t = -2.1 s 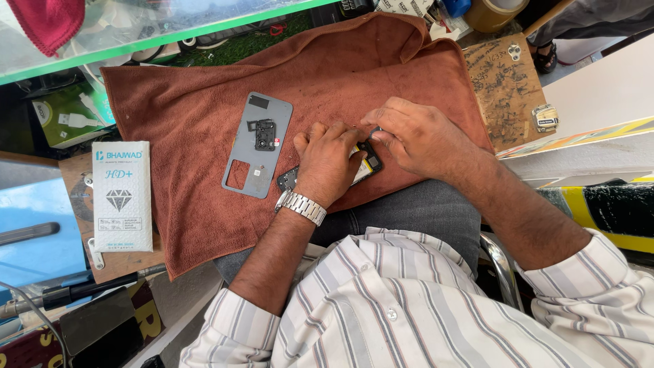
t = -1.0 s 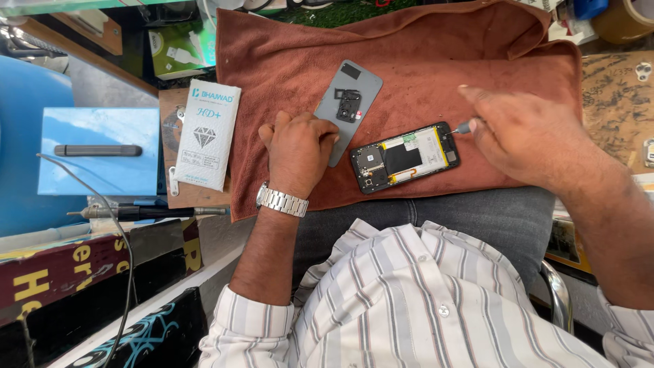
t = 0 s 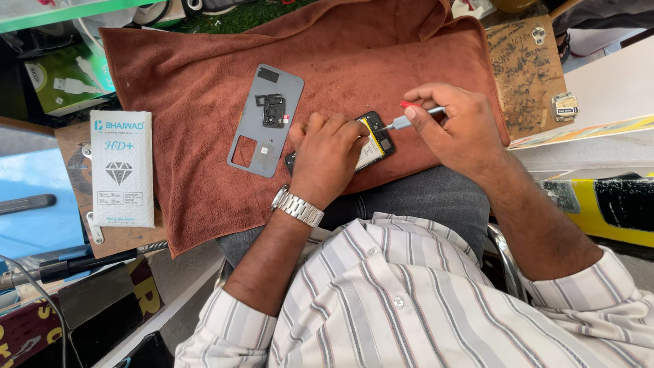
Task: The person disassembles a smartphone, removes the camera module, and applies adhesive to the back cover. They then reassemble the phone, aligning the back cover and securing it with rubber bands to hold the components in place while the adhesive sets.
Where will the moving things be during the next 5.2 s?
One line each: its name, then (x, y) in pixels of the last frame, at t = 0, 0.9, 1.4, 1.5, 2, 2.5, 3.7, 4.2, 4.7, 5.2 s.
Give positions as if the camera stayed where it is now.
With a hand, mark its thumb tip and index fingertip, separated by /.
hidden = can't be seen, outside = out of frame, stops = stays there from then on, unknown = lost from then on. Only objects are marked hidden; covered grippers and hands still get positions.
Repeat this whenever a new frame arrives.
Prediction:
gray precision screwdriver: (411, 119) (413, 127) (401, 127) (398, 127) hidden hidden (417, 137) (399, 151) stops
left hand: (364, 140)/(363, 135) (384, 149)/(386, 136) (381, 132)/(373, 115) (360, 117)/(361, 109) (363, 105)/(367, 106) (372, 96)/(366, 90) (386, 153)/(381, 146) (386, 165)/(386, 148) (284, 128)/(279, 122) (269, 147)/(266, 147)
right hand: (410, 110)/(409, 97) (413, 134)/(405, 114) (395, 124)/(392, 101) (402, 137)/(385, 98) (400, 123)/(395, 86) (396, 125)/(391, 109) (420, 144)/(414, 126) (414, 158)/(394, 146) (400, 142)/(400, 117) (394, 146)/(388, 135)

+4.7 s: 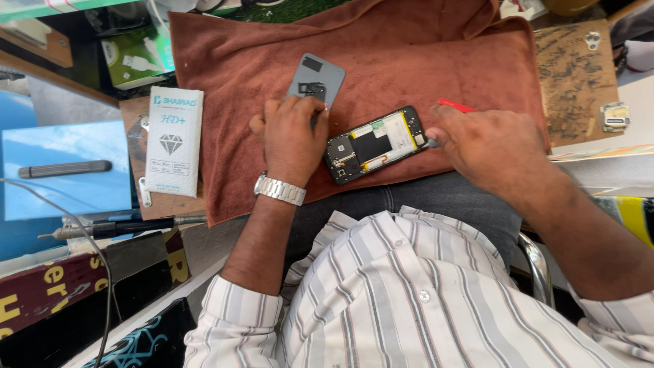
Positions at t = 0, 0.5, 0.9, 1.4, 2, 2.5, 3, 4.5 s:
opened black smartphone: (375, 145) (375, 145) (375, 145) (387, 135) (381, 138) (375, 138) (378, 136) (374, 141)
gray precision screwdriver: (433, 142) (434, 145) (449, 136) (467, 125) (468, 135) (457, 136) hidden (446, 136)
left hand: (326, 113)/(322, 107) (309, 132)/(306, 131) (313, 124)/(302, 118) (404, 141)/(404, 135) (420, 147)/(420, 141) (426, 155)/(436, 138) (416, 150)/(419, 135) (313, 116)/(307, 117)
right hand: (442, 137)/(443, 111) (436, 139)/(430, 127) (435, 141)/(431, 116) (467, 119)/(470, 104) (468, 131)/(469, 118) (459, 142)/(452, 127) (444, 131)/(440, 103) (442, 145)/(442, 107)

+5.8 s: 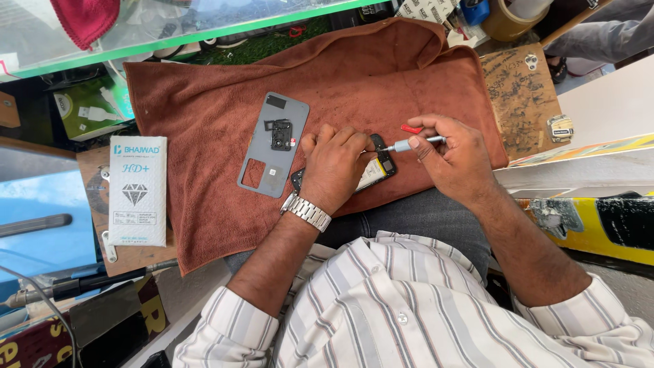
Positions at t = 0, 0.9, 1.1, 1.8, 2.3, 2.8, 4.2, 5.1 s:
gray precision screwdriver: (411, 144) (414, 133) (412, 134) (393, 129) (385, 131) (376, 130) (419, 108) (419, 108)
black SIM tray: (271, 126) (271, 126) (271, 126) (271, 126) hidden hidden (281, 125) (318, 144)
small red and white SIM card: (293, 142) (293, 142) (293, 142) (293, 142) (293, 142) (293, 142) hidden (333, 141)
left hand: (372, 156)/(369, 152) (377, 148)/(373, 146) (376, 148)/(373, 145) (373, 151)/(377, 135) (322, 143)/(317, 133) (282, 149)/(266, 120) (273, 133)/(270, 121) (304, 143)/(307, 138)
right hand: (411, 142)/(410, 124) (422, 139)/(412, 123) (417, 138)/(408, 122) (395, 133)/(387, 123) (380, 135)/(366, 107) (380, 132)/(366, 99) (296, 152)/(298, 146) (330, 140)/(328, 133)

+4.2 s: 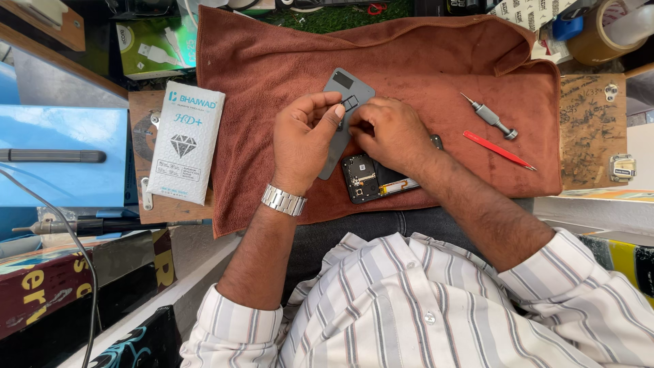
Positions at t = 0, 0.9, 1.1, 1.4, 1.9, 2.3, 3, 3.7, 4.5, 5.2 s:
opened black smartphone: (392, 172) (392, 172) (392, 172) (392, 172) (406, 167) (411, 131) (394, 115) (388, 118) (303, 85) (425, 155)
black SIM tray: (349, 103) (382, 131) (382, 131) (385, 137) (473, 137) (508, 160) (442, 162) (436, 154) hidden hidden
small red and white SIM card: hidden (392, 131) (391, 132) (391, 138) (462, 150) (493, 161) (429, 163) hidden hidden hidden
black camera module cover: (335, 112) (335, 112) (335, 112) (335, 112) (335, 112) (335, 112) (335, 112) (335, 112) (335, 112) (479, 105)
left hand: (341, 109)/(339, 96) (372, 126)/(374, 121) (373, 129)/(375, 124) (379, 134)/(382, 129) (389, 202)/(400, 149) (391, 138)/(402, 122) (395, 135)/(391, 110) (391, 135)/(382, 109) (310, 128)/(297, 100) (417, 170)/(430, 158)
right hand: (354, 134)/(357, 128) (393, 130)/(393, 122) (394, 130)/(392, 121) (393, 135)/(389, 126) (466, 146)/(478, 124) (506, 164)/(506, 149) (445, 162)/(439, 158) (431, 163)/(447, 151) (368, 125)/(366, 113) (501, 98)/(494, 95)

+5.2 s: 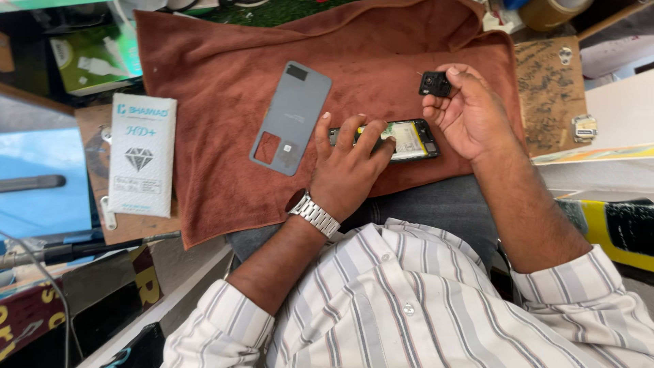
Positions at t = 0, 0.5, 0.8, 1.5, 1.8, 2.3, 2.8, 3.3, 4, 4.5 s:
black camera module cover: (435, 84) (369, 151) (344, 164) stops
black and red adhesive tube: hidden hidden hidden hidden hidden hidden hidden hidden (246, 97) (418, 193)
left hand: (379, 158)/(390, 144) (337, 184)/(318, 129) (337, 184)/(323, 140) (342, 163)/(325, 130) (341, 165)/(331, 127) (348, 156)/(332, 126) (204, 14)/(194, 7) outside (227, 142)/(197, 115) (357, 206)/(347, 200)
right hand: (453, 75)/(446, 72) (374, 167)/(371, 151) (355, 179)/(348, 169) (365, 180)/(353, 170) (366, 185)/(353, 169) (370, 187)/(354, 171) (409, 156)/(432, 136) (411, 145)/(439, 122) (373, 204)/(372, 163) (432, 184)/(386, 181)

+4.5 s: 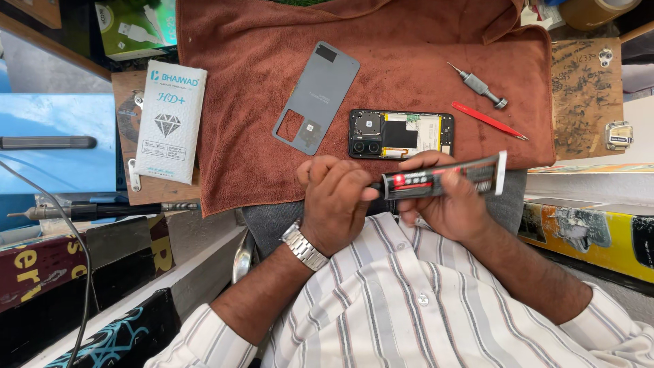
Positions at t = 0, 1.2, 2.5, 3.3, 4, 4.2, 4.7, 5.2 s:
black and red adhesive tube: (441, 180) (412, 129) (421, 151) (506, 178) (459, 122) (425, 94) (448, 90) (531, 115)
small black tube cap: (374, 188) (287, 136) (291, 146) (294, 140) (295, 145) stops
left hand: (378, 187)/(369, 181) (305, 133)/(289, 131) (312, 129)/(298, 149) (315, 130)/(301, 138) (316, 131)/(295, 152) (316, 132)/(296, 150) (319, 135)/(299, 153) (320, 131)/(303, 148)
right hand: (457, 172)/(409, 166) (390, 130)/(383, 109) (399, 155)/(384, 144) (484, 173)/(471, 155) (440, 126)/(425, 108) (398, 104)/(382, 93) (423, 92)/(406, 91) (513, 110)/(494, 105)

